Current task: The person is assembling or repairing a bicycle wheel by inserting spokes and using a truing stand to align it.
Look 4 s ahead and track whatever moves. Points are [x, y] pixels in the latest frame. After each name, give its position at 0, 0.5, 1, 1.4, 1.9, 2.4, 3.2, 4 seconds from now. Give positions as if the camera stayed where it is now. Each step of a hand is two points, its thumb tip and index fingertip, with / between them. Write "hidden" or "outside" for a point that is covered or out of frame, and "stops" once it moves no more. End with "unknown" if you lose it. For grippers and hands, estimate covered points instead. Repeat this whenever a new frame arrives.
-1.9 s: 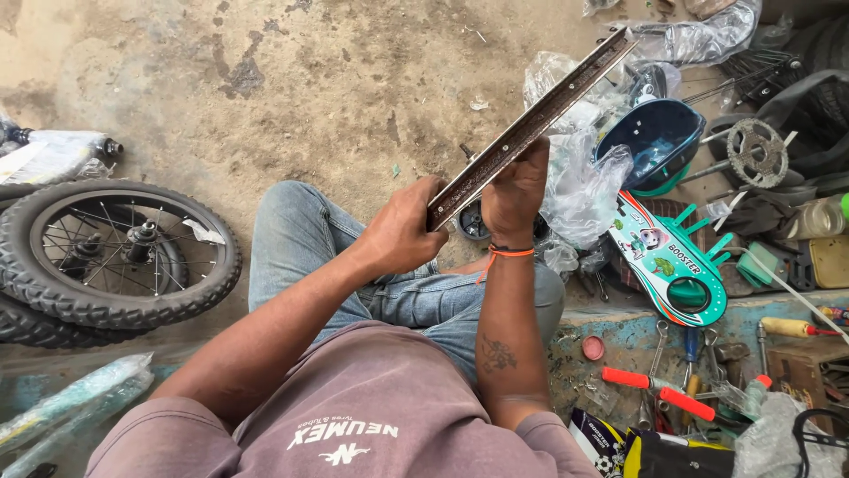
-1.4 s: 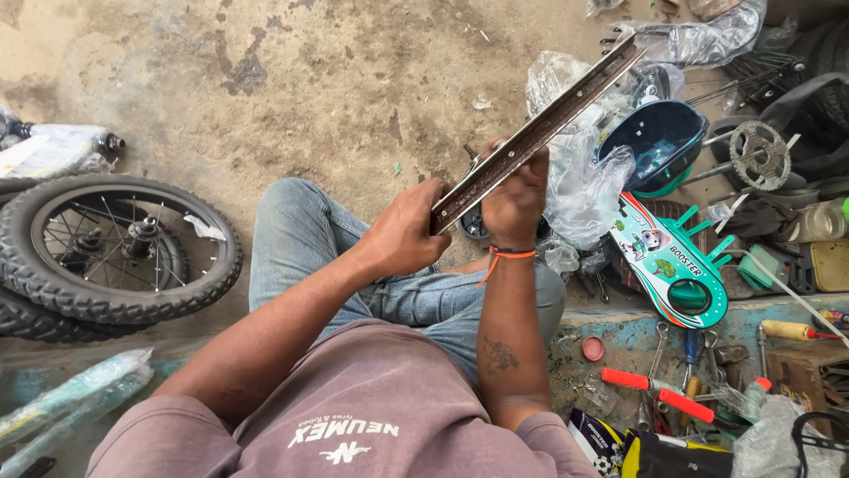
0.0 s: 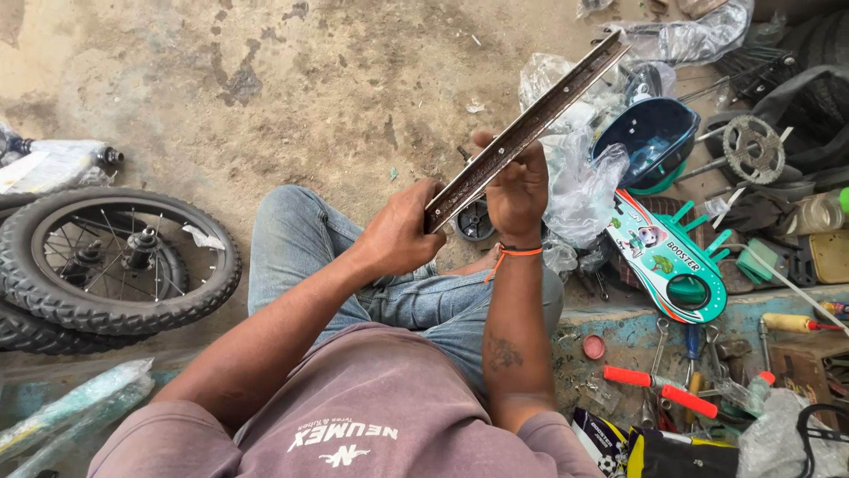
right hand: [516, 170]/[511, 152] [498, 153]/[495, 138] [510, 167]/[517, 152] [485, 159]/[507, 135] [518, 170]/[509, 130] [487, 144]/[503, 141] [482, 146]/[490, 130] [507, 183]/[495, 153]

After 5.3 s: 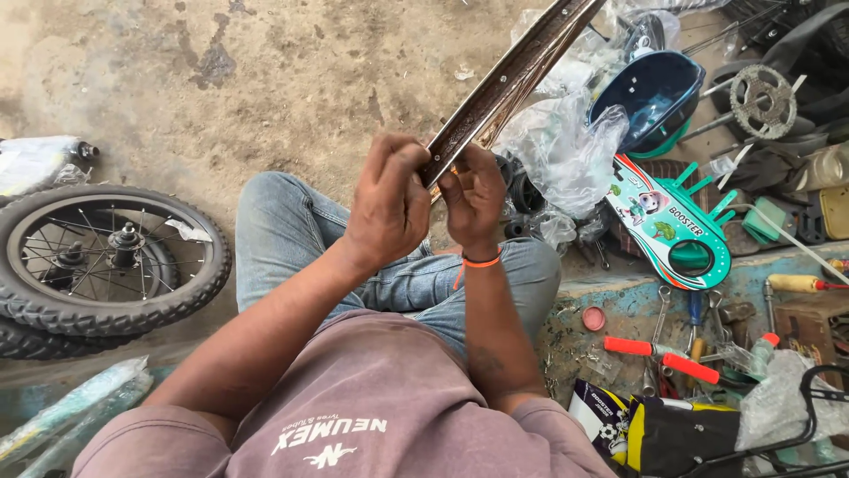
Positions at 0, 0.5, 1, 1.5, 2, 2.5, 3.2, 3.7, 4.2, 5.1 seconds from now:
rusty spoked bicycle wheel: [507, 93] [497, 92] [511, 76] [521, 83] [519, 86] [526, 81] [488, 145] [483, 144] [493, 146] [497, 149]
small metal spoke wrench: hidden hidden hidden hidden hidden hidden [484, 185] [476, 192] [480, 196] [472, 198]
left hand: [413, 178]/[424, 146] [404, 175]/[426, 155] [410, 174]/[428, 154] [425, 184]/[440, 162] [419, 183]/[439, 165] [425, 165]/[413, 115] [447, 169]/[472, 165] [459, 161]/[474, 177] [467, 155]/[485, 178] [466, 161]/[476, 181]
right hand: [448, 176]/[459, 147] [425, 173]/[445, 146] [446, 168]/[443, 146] [430, 158]/[433, 144] [446, 170]/[450, 151] [447, 175]/[453, 137] [456, 174]/[472, 161] [439, 177]/[474, 156] [445, 182]/[466, 157] [443, 188]/[465, 157]

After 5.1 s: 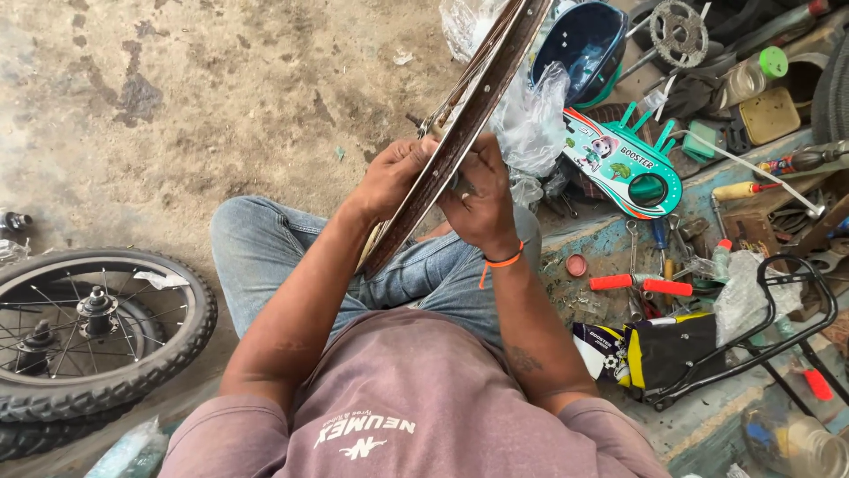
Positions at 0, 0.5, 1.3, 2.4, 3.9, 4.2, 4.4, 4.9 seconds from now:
rusty spoked bicycle wheel: [462, 127] [460, 129] [465, 132] [441, 137] [451, 140] [453, 130] [464, 117] [467, 93]
small metal spoke wrench: [452, 182] [454, 179] [458, 176] [447, 187] hidden [459, 128] hidden hidden
left hand: [430, 144]/[444, 161] [425, 147]/[444, 165] [417, 167]/[425, 164] [403, 145]/[423, 162] [427, 213]/[416, 184] [433, 145]/[398, 108] [471, 186]/[422, 109] [454, 184]/[444, 126]
right hand: [421, 179]/[437, 144] [423, 184]/[436, 149] [423, 166]/[444, 147] [417, 188]/[429, 141] [464, 142]/[468, 131] [458, 142]/[471, 128] [442, 144]/[450, 116] [449, 151]/[447, 107]

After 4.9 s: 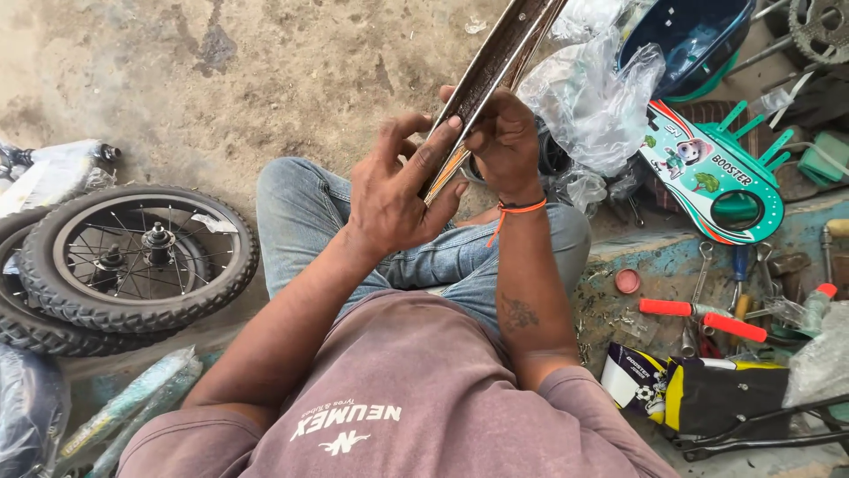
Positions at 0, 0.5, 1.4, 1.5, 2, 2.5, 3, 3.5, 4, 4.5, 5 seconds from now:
rusty spoked bicycle wheel: [491, 82] [487, 79] [488, 77] [488, 78] [483, 72] [487, 85] [475, 86] [464, 132] [481, 161] [494, 136] [511, 126]
small metal spoke wrench: hidden hidden [466, 146] [467, 146] hidden hidden hidden hidden hidden [489, 139] [486, 135]
left hand: [460, 181]/[451, 117] [453, 174]/[427, 120] [452, 176]/[419, 127] [450, 178]/[418, 128] [446, 175]/[412, 107] [447, 183]/[413, 119] [430, 194]/[407, 130] [391, 154]/[413, 142] unknown
right hand: [466, 144]/[472, 96] [451, 138]/[462, 104] [435, 128]/[461, 118] [437, 127]/[464, 115] [463, 132]/[454, 109] [472, 116]/[449, 120] [441, 124]/[452, 103] [457, 111]/[462, 117] [429, 141]/[446, 104] [465, 159]/[494, 102] [458, 150]/[498, 113]

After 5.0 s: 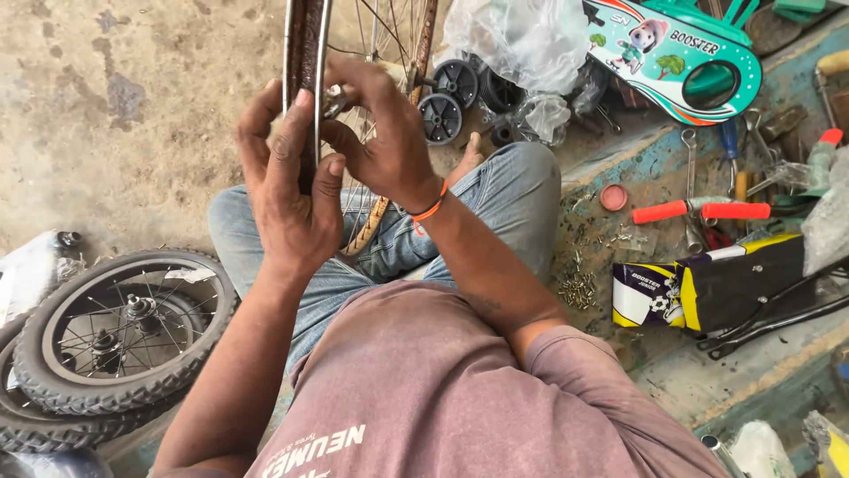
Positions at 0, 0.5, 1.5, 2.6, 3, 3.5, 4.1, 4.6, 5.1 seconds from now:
rusty spoked bicycle wheel: [352, 80] [350, 92] [364, 92] [346, 31] [351, 6] [355, 14] [356, 47] [365, 61] [362, 62]
small metal spoke wrench: [334, 100] [459, 86] [413, 103] hidden hidden hidden hidden hidden hidden
left hand: [344, 154]/[296, 99] [358, 175]/[331, 86] [370, 125]/[373, 110] [362, 135]/[318, 56] [367, 140]/[331, 62] [364, 140]/[333, 68] [363, 149]/[335, 70] [355, 159]/[285, 51] [353, 157]/[285, 38]
right hand: [314, 126]/[332, 70] [430, 103]/[444, 75] [406, 121]/[417, 77] [366, 85]/[347, 38] [371, 83]/[352, 42] [364, 100]/[372, 55] [366, 96]/[369, 49] [361, 98]/[351, 53] [374, 82]/[365, 30]

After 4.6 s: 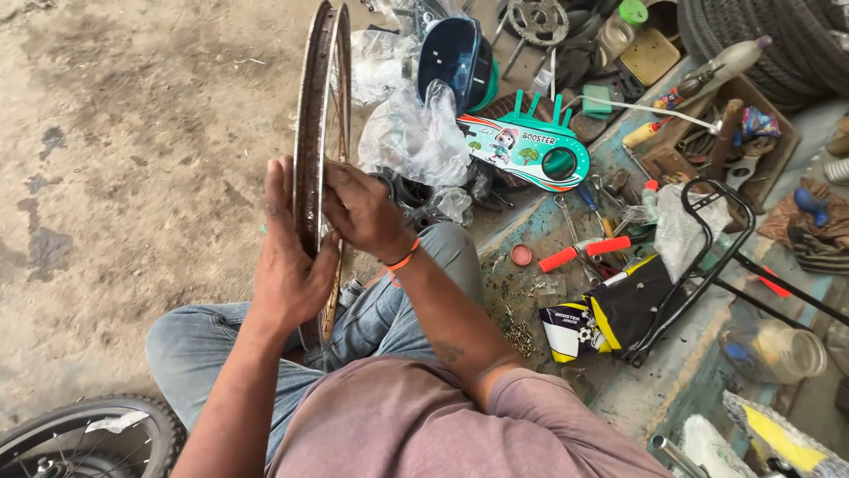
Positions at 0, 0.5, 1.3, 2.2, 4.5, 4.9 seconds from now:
rusty spoked bicycle wheel: [325, 166] [321, 168] [309, 173] [274, 220] [319, 71] [312, 76]
left hand: [327, 240]/[268, 165] [324, 240]/[264, 157] [325, 244]/[279, 166] [285, 215]/[219, 133] unknown
right hand: [321, 195]/[311, 163] [329, 183]/[320, 146] [382, 122]/[387, 111] [530, 396]/[535, 397] [364, 73]/[372, 43] [353, 70]/[367, 42]

